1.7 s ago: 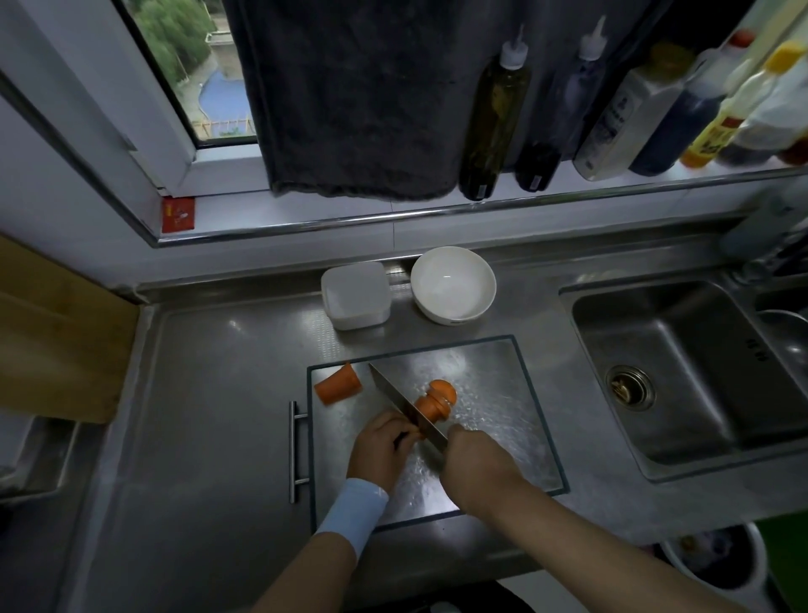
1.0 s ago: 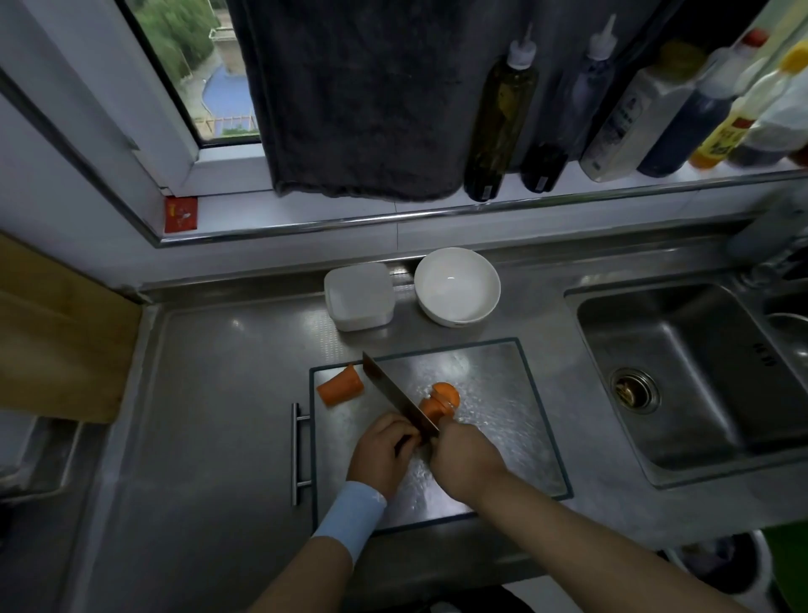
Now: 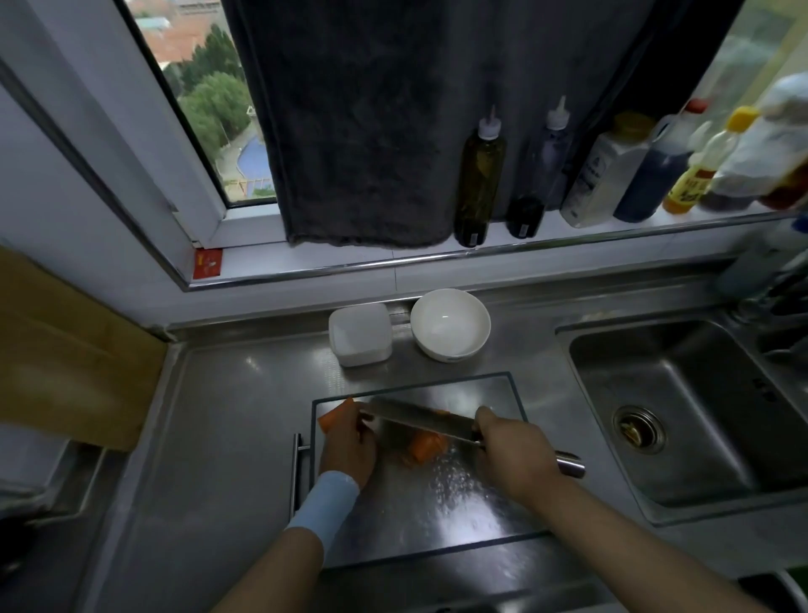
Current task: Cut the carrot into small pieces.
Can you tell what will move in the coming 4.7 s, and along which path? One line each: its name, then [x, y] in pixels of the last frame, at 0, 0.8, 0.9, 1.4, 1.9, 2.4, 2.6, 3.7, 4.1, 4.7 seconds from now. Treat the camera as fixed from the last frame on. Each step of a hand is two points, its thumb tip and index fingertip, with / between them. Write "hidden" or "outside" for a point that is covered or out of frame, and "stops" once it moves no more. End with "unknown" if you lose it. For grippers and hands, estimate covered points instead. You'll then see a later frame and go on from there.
steel cleaver knife: [427, 423] [411, 443] [415, 436] [466, 409] [464, 414] [438, 401] [449, 399] [359, 427] [371, 408] [397, 454]
sliced carrot pieces: [427, 446] [427, 446] [427, 446] [427, 446] [432, 437] [419, 430] [417, 424] [406, 411] stops
carrot chunk: [333, 416] [333, 416] [333, 416] [333, 416] [333, 416] [333, 416] [333, 416] [323, 454] [346, 469] [395, 486]
left hand: [364, 430]/[378, 420] [398, 418]/[401, 418] [382, 410]/[384, 406] [392, 413]/[397, 417] [433, 469]/[422, 414] [401, 435]/[398, 412] [433, 466]/[440, 452] [322, 472]/[315, 457] [345, 483]/[342, 456] [406, 490]/[392, 462]
right hand: [470, 440]/[478, 429] [462, 449]/[456, 433] [467, 446]/[471, 434] [493, 438]/[502, 444] [487, 440]/[496, 451] [464, 425]/[464, 431] [472, 423]/[474, 428] [384, 452]/[381, 453] [395, 433]/[398, 428] [427, 474]/[436, 491]

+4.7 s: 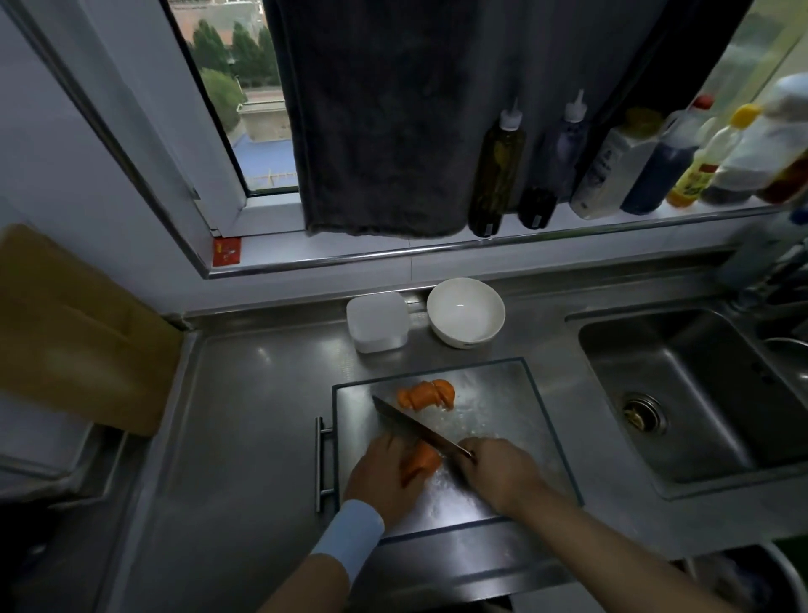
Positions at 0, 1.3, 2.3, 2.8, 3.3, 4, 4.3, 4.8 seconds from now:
left hand: [434, 465]/[417, 441] [436, 471]/[440, 448] [432, 473]/[434, 455] [433, 466]/[434, 452] [432, 470]/[431, 446] [432, 472]/[429, 447] stops
right hand: [454, 450]/[462, 467] [478, 463]/[461, 451] [458, 460]/[454, 462] [461, 464]/[458, 466] [477, 483]/[464, 470] [475, 481]/[466, 471] [470, 477]/[462, 472] [455, 470]/[451, 467]

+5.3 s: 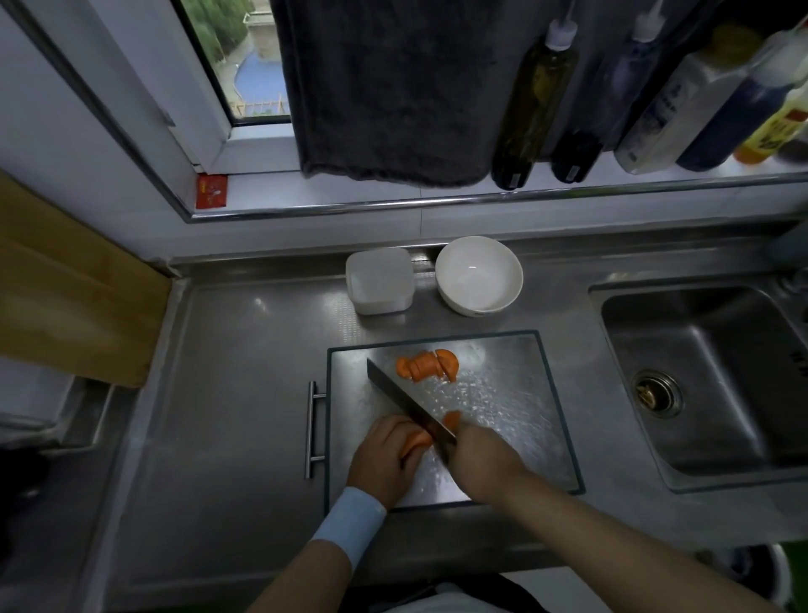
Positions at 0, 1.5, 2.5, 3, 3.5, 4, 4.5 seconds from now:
steel cleaver knife: [412, 406] [412, 416] [421, 426] [418, 395] [403, 424] [398, 420] [401, 415]
carrot chunk: [418, 440] [417, 440] [416, 441] [410, 433] stops
left hand: [425, 446]/[426, 433] [424, 451]/[422, 436] [421, 453]/[423, 435] [414, 438]/[411, 427] [414, 438]/[413, 418] stops
right hand: [447, 441]/[447, 441] [456, 467]/[453, 438] [459, 463]/[461, 456] [450, 427]/[450, 418] [453, 463]/[446, 456] [454, 475]/[443, 457] [453, 466]/[445, 453]

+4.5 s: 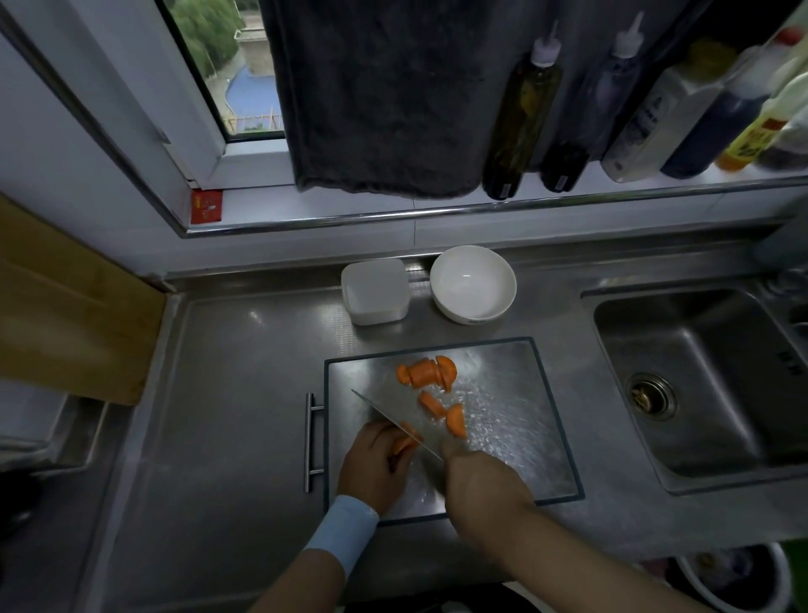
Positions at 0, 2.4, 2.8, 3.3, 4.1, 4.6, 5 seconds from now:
steel cleaver knife: [399, 426] [389, 418] [395, 406] [387, 426] [406, 411] [403, 431] [406, 423]
right hand: [453, 475]/[444, 463] [436, 457]/[433, 459] [429, 435]/[427, 411] [441, 457]/[426, 418] [453, 444]/[456, 393] [457, 478]/[451, 455] [455, 462]/[454, 459]

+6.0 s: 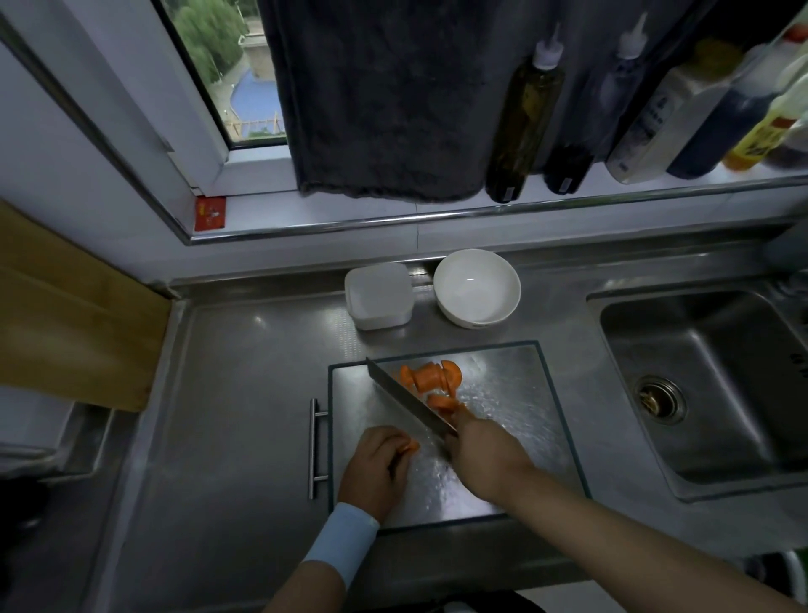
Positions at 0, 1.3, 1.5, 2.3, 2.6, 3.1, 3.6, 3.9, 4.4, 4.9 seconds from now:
steel cleaver knife: [413, 402] [404, 430] [391, 421] [395, 420] [393, 437] [402, 435] [388, 422] [400, 432] [408, 413] [403, 438]
right hand: [448, 433]/[441, 411] [450, 474]/[449, 467] [436, 460]/[435, 462] [437, 454]/[429, 429] [446, 483]/[438, 467] [451, 475]/[452, 474] [428, 463]/[427, 459] [442, 473]/[440, 467] [443, 447]/[434, 410] [448, 486]/[443, 475]

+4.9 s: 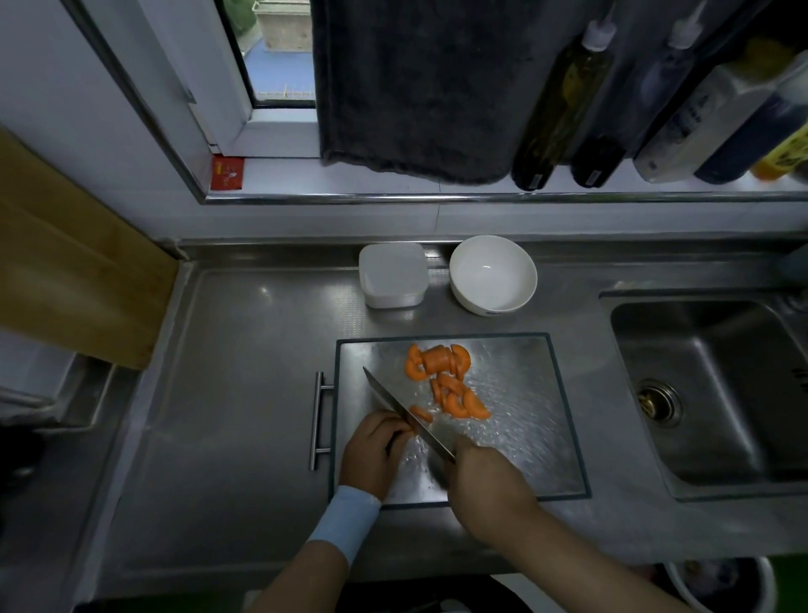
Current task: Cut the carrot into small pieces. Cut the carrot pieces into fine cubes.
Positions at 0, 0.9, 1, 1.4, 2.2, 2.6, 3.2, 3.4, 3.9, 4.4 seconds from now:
steel cleaver knife: [410, 417] [406, 414] [403, 412] [407, 392] [499, 357] [497, 368] [504, 359] [486, 368] [463, 365] [485, 375]
sliced carrot pieces: [438, 360] [438, 360] [438, 360] [438, 360] [437, 361] [429, 353] [440, 360] [440, 365] [375, 358] [414, 375]
carrot chunk: [409, 428] [406, 428] [406, 430] [412, 432] [476, 401] [447, 397] [426, 397] [416, 401] [437, 399] [427, 403]
left hand: [407, 430]/[409, 428] [403, 430]/[407, 428] [405, 430]/[406, 428] [411, 434]/[412, 432] [456, 422]/[492, 410] [431, 405]/[446, 396] [429, 372]/[433, 340] [404, 373]/[409, 344] [423, 392]/[427, 377] [412, 399]/[410, 391]
right hand: [454, 466]/[448, 456] [435, 468]/[440, 457] [434, 464]/[436, 455] [436, 430]/[436, 429] [522, 392]/[529, 406] [524, 402]/[531, 416] [533, 391]/[535, 405] [511, 398]/[515, 413] [487, 395]/[497, 410] [511, 407]/[520, 422]

